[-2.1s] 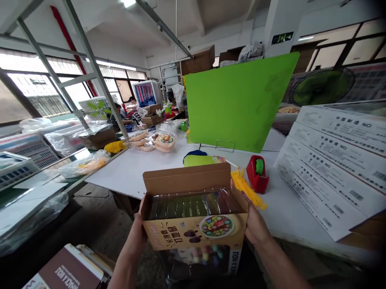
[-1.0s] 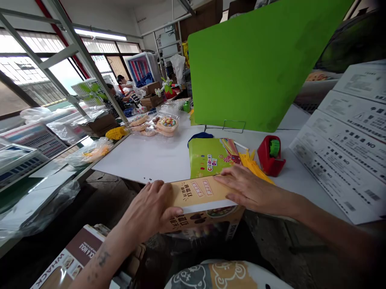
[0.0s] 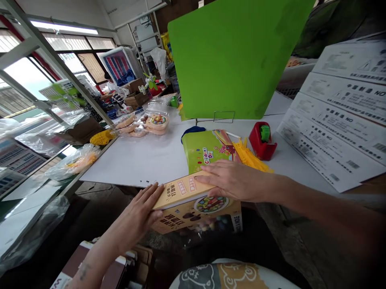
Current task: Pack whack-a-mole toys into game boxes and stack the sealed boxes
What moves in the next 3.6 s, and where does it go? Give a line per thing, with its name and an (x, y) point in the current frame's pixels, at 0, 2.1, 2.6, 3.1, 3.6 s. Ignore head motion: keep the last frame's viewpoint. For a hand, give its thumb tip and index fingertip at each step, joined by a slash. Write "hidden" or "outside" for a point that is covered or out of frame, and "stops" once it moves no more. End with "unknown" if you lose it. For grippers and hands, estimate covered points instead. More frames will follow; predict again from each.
whack-a-mole game box: (196, 207) (216, 205) (216, 202) (214, 207) (217, 204)
left hand: (161, 212)/(164, 185) (206, 199)/(208, 187) (207, 196)/(212, 187) (229, 202)/(214, 193) (225, 194)/(212, 194)

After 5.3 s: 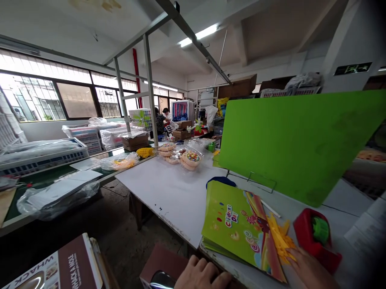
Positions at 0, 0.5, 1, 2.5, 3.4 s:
whack-a-mole game box: (181, 277) (209, 283) outside outside outside
yellow plastic handle: hidden hidden (289, 232) (248, 268) (195, 256)
left hand: outside/(228, 270) (220, 284)/(220, 255) (193, 250)/(194, 247) (189, 251)/(188, 246) (187, 244)/(189, 245)

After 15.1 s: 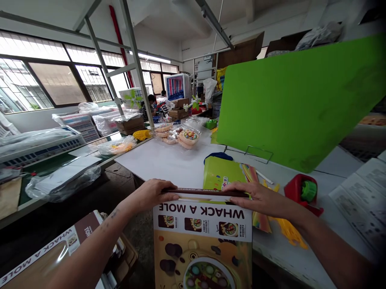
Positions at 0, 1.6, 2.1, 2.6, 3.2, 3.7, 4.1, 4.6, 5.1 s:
whack-a-mole game box: (203, 242) (198, 227) (197, 226) (201, 235) (202, 247) (203, 239) (191, 233) (217, 219) (195, 182)
left hand: (176, 198)/(178, 191) (193, 201)/(198, 194) (193, 204)/(199, 196) (198, 202)/(202, 198) (203, 202)/(189, 176) (210, 205)/(198, 187) (193, 201)/(191, 190) (173, 200)/(173, 184) (145, 200)/(166, 194)
right hand: (232, 200)/(221, 194) (311, 201)/(320, 204) (316, 206)/(313, 211) unknown

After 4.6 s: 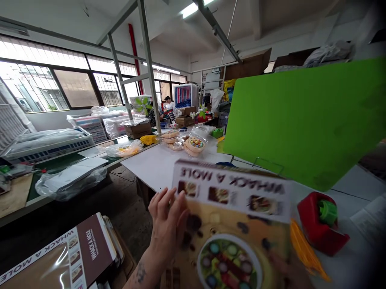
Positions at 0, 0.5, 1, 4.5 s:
whack-a-mole game box: (229, 233) (203, 190) (181, 198) hidden
green Children's Day insert card: (243, 190) (243, 190) (240, 203) hidden
left hand: (181, 208)/(184, 192) (152, 206)/(172, 201) (153, 216)/(159, 213) unknown

